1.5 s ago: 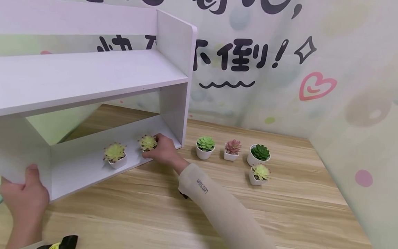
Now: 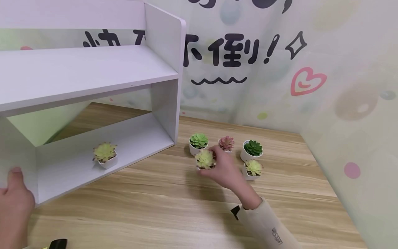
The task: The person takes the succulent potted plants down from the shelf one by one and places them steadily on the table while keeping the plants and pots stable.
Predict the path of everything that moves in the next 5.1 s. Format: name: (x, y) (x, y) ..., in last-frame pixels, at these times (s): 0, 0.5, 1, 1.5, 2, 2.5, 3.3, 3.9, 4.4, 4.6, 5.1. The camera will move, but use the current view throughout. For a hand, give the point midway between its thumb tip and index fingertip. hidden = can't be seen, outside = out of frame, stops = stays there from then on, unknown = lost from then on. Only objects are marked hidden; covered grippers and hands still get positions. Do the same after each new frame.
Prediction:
yellow-green succulent in white square pot: (205, 161) (219, 160) (225, 166) (225, 168) stops
yellow-green succulent in white square pot: (106, 156) (106, 156) (106, 156) (106, 156) (106, 156) (106, 156) (106, 156) (105, 154) (105, 153) (106, 154) (122, 152)
left hand: (8, 182) (9, 183) (10, 183) (10, 184) (11, 168) (2, 166) (4, 164) (7, 165) stops
right hand: (201, 161) (216, 159) (222, 167) (223, 169) (221, 159) (184, 160) (119, 157) (105, 151) (105, 154) (106, 156) (122, 155)

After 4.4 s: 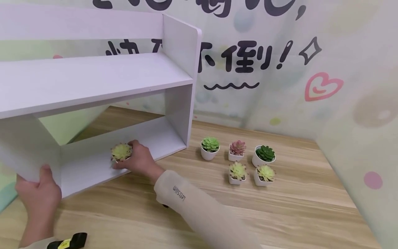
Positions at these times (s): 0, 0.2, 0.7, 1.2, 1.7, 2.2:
yellow-green succulent in white square pot: (122, 154) (122, 154) (137, 152) (163, 151) (190, 158) (201, 164)
left hand: (39, 161) (40, 162) (39, 161) (39, 161) (30, 161) (34, 162)
right hand: (122, 154) (122, 156) (137, 156) (161, 154) (186, 158) (198, 165)

